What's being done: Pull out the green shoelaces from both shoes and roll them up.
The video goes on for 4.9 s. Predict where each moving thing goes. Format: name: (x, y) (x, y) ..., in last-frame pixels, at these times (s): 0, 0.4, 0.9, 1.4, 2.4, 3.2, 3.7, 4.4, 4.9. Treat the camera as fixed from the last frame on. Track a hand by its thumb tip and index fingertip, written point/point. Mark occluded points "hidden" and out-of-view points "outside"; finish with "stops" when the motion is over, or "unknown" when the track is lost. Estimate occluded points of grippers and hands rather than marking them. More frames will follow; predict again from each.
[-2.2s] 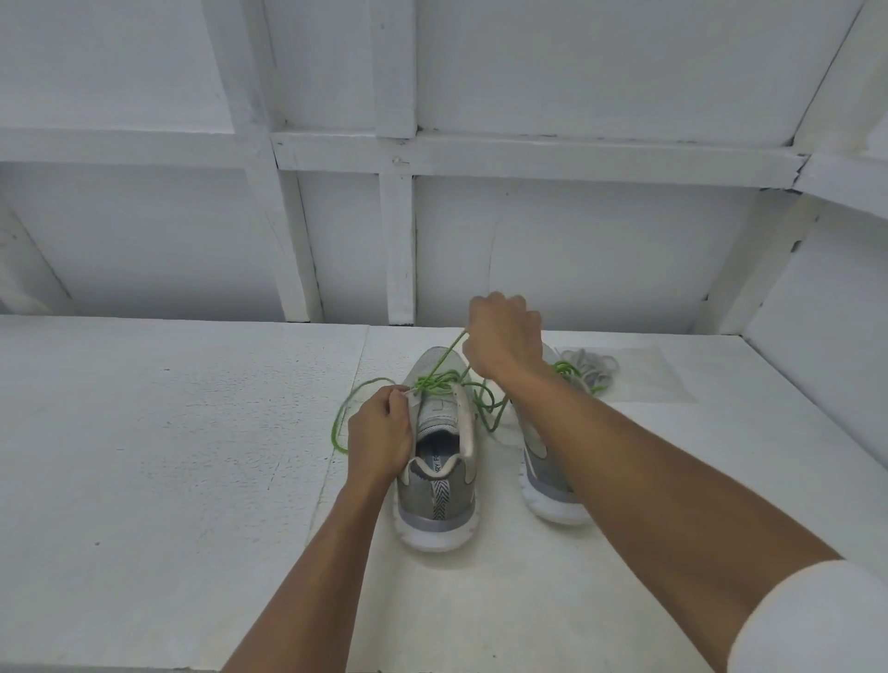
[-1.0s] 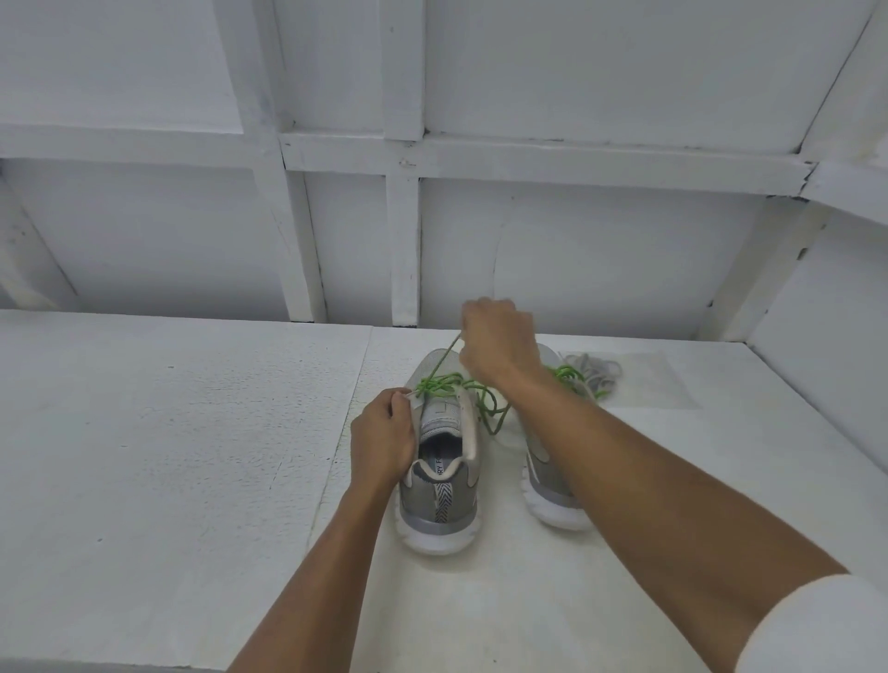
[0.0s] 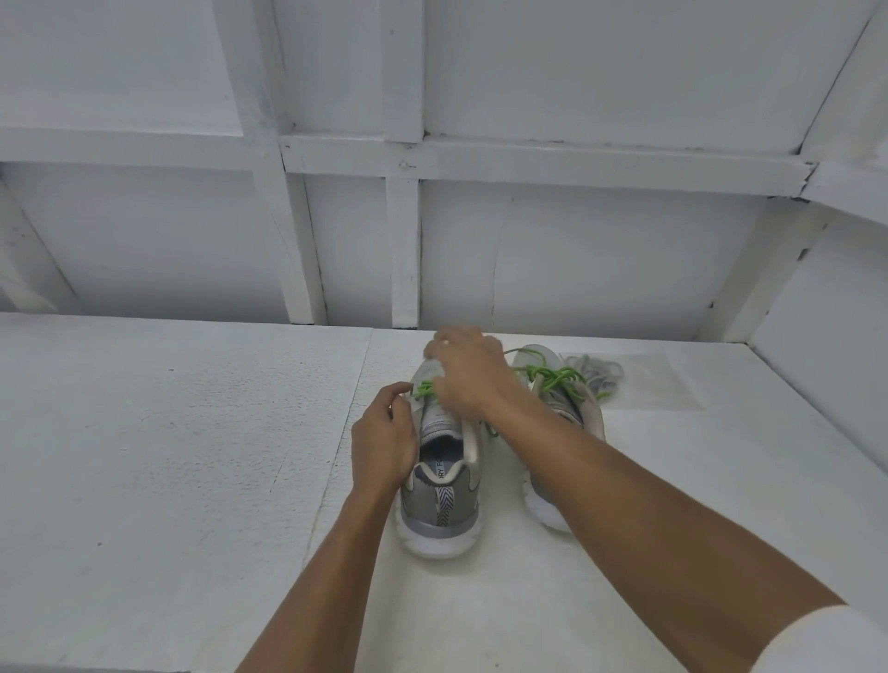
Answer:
green shoelace: (426, 390) (428, 388) (451, 383) (461, 385) (469, 386) (449, 383) (484, 384) (459, 383) (443, 384)
left hand: (393, 395)/(410, 383) (391, 398)/(408, 389) (389, 396)/(403, 382) (390, 399)/(408, 388) (450, 383)/(447, 383) (421, 329)/(410, 331) (462, 389)/(458, 387) (455, 379)/(451, 358) (426, 351)/(429, 353)
right hand: (442, 375)/(426, 352) (449, 374)/(435, 373) (492, 331)/(474, 328) (521, 308)/(504, 298) (485, 389)/(480, 400) stops

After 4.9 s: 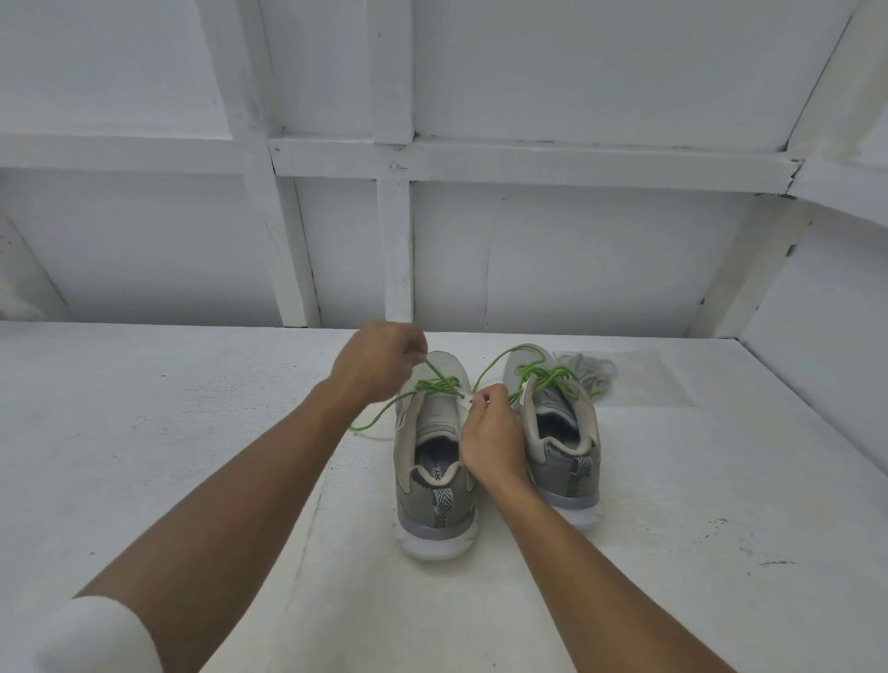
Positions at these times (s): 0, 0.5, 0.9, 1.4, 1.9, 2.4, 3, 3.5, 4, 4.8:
green shoelace: (437, 384) (431, 386) (430, 386) (431, 386) (415, 391) (420, 388) (417, 390) (435, 386) (443, 382) (452, 382)
left hand: (420, 352)/(423, 354) (372, 355)/(377, 350) (378, 402)/(386, 406) (412, 384)/(420, 382) (386, 394)/(411, 393) (386, 394)/(408, 391) (386, 394)/(411, 393) (388, 394)/(411, 392) (388, 394)/(409, 392) (384, 396)/(399, 386)
right hand: (481, 392)/(477, 402) (480, 391)/(474, 402) (475, 388)/(472, 399) (450, 382)/(436, 376) (433, 384)/(424, 379) (441, 380)/(425, 372) (431, 389)/(423, 382) (453, 355)/(433, 324) (477, 311)/(470, 314) (486, 303)/(476, 311)

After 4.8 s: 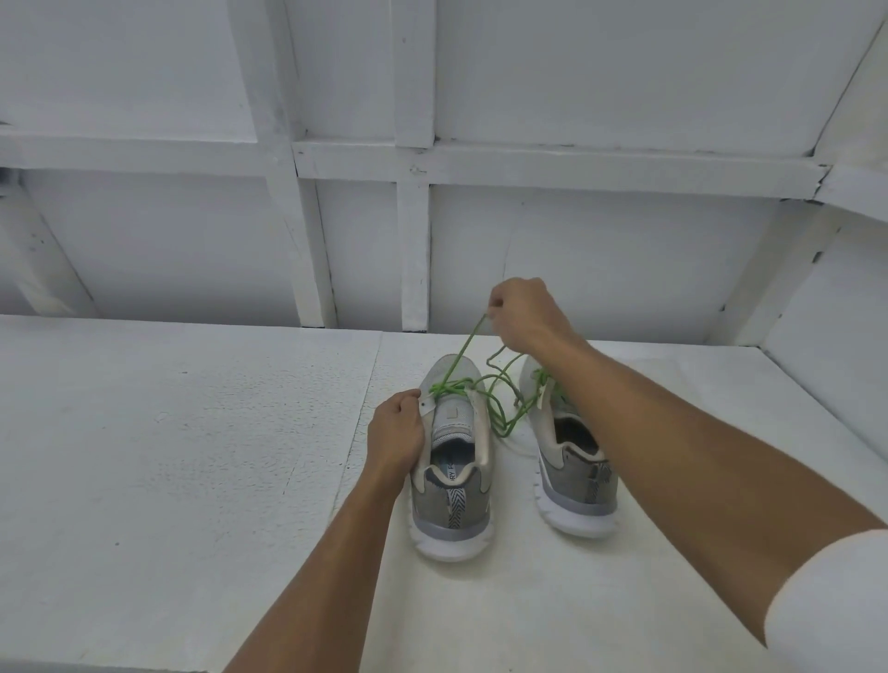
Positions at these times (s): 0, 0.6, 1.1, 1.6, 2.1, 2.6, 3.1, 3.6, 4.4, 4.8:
green shoelace: (469, 384) (490, 387) (476, 388) (478, 381) (461, 386) (489, 381) (464, 387) (455, 385) (449, 383) (432, 384)
left hand: (402, 397)/(416, 388) (407, 397)/(422, 391) (422, 388)/(430, 403) (461, 384)/(459, 385) (418, 370)/(418, 377) (468, 383)/(460, 382) (454, 370)/(441, 348) (371, 311)/(365, 306) (379, 308)/(378, 309) (306, 279)/(306, 297)
right hand: (505, 306)/(494, 315) (555, 271)/(543, 282) (499, 374)/(500, 371) (482, 394)/(484, 408) (502, 397)/(489, 417) stops

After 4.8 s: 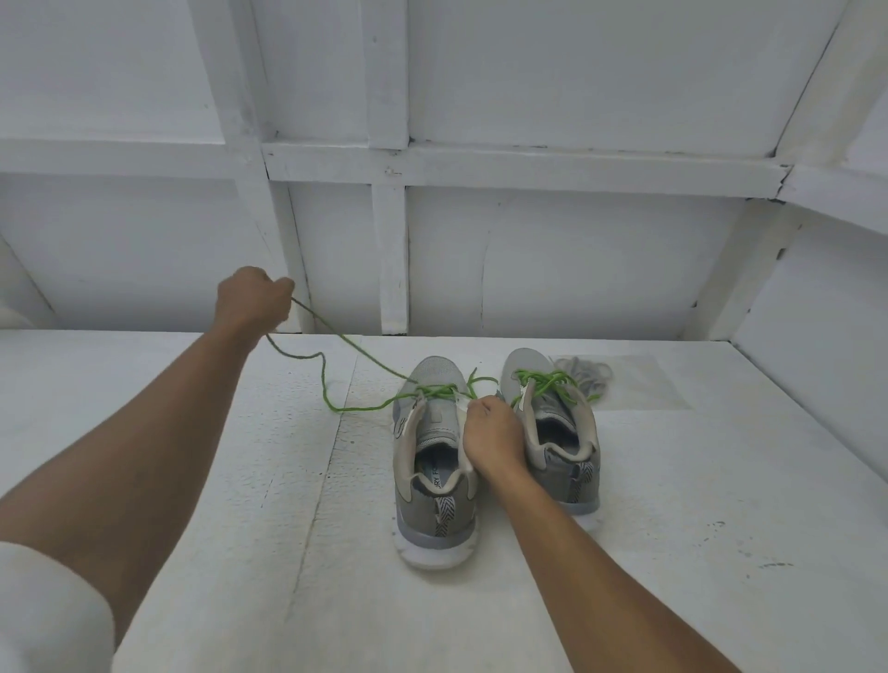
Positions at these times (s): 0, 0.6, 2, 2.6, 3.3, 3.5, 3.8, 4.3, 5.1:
green shoelace: (413, 389) (432, 393) (436, 387) (429, 391) (424, 396) (426, 394) (445, 387) (449, 386) (454, 387)
left hand: (280, 284)/(281, 303) (388, 425)/(373, 430) (400, 389)/(408, 398) (406, 388)/(414, 396) (404, 393)/(407, 398) stops
right hand: (482, 399)/(470, 417) (473, 393)/(470, 396) (469, 361)/(465, 350) (449, 372)/(442, 373) (431, 390)/(440, 389) (442, 381)/(435, 383) (481, 336)/(479, 317) (485, 326)/(478, 311) (468, 333)/(459, 293)

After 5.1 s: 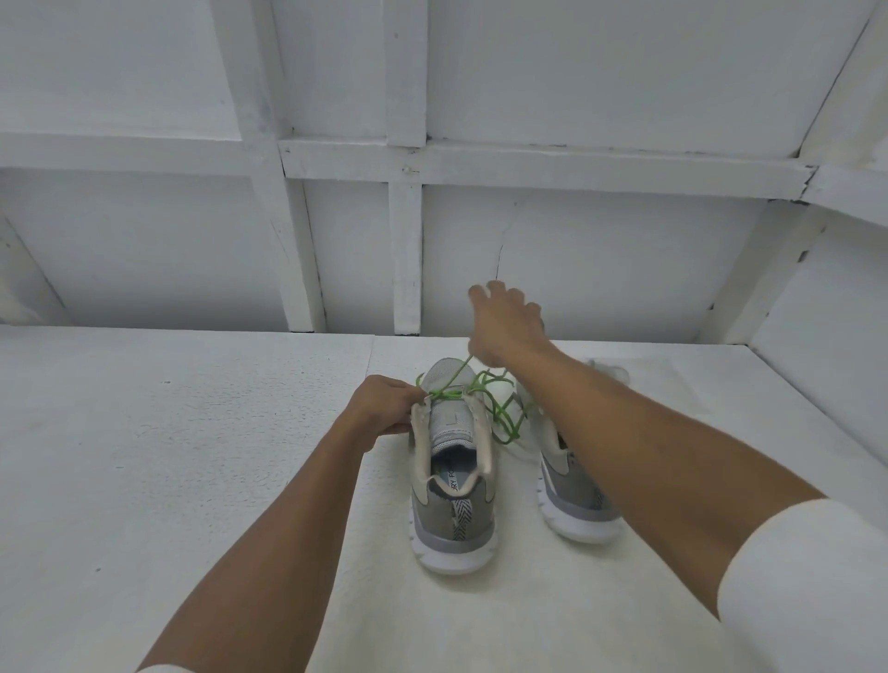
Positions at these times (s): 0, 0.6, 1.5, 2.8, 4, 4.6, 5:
green shoelace: (470, 389) (469, 387) (468, 388) (463, 392) (487, 383) (480, 383) (451, 388)
left hand: (424, 397)/(427, 400) (427, 392)/(429, 397) (424, 391)/(428, 394) (454, 396)/(453, 392) (472, 403)/(463, 396) (458, 382)/(451, 372) (382, 323)/(370, 316)
right hand: (485, 334)/(476, 294) (493, 333)/(483, 301) (530, 305)/(513, 301) (469, 407)/(485, 415) (501, 414)/(484, 423) stops

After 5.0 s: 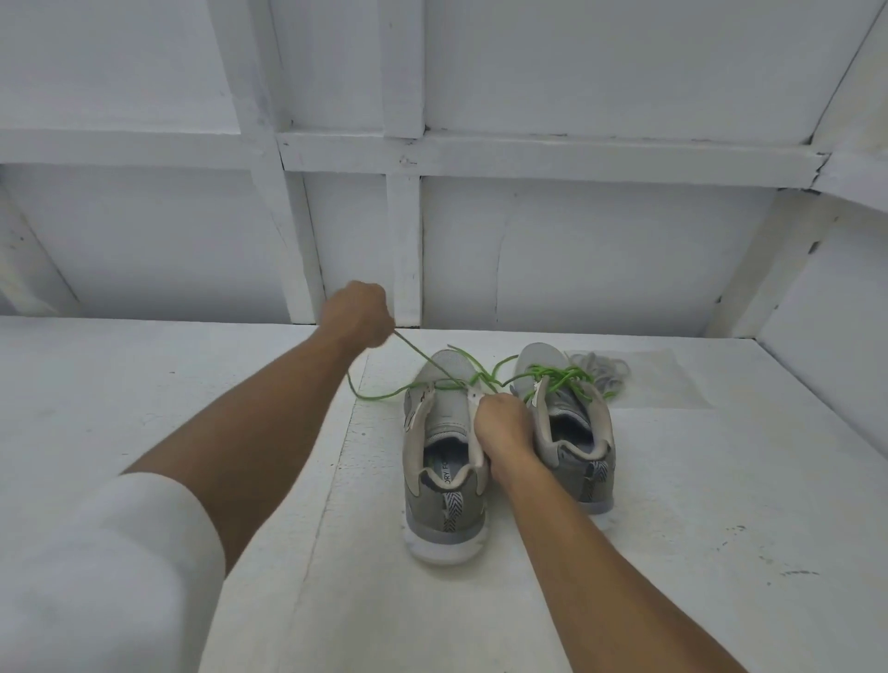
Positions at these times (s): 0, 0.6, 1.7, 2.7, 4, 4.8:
green shoelace: (447, 380) (459, 380) (448, 382) (445, 384) (468, 377) (463, 379)
left hand: (378, 316)/(367, 308) (436, 364)/(425, 362) (423, 356)/(416, 355) (421, 365)/(412, 381) (424, 393)/(415, 396) (421, 394)/(412, 401)
right hand: (492, 404)/(482, 411) (490, 403)/(481, 411) (495, 404)/(483, 412) (467, 381)/(468, 382) (525, 306)/(501, 286) (480, 355)/(460, 340)

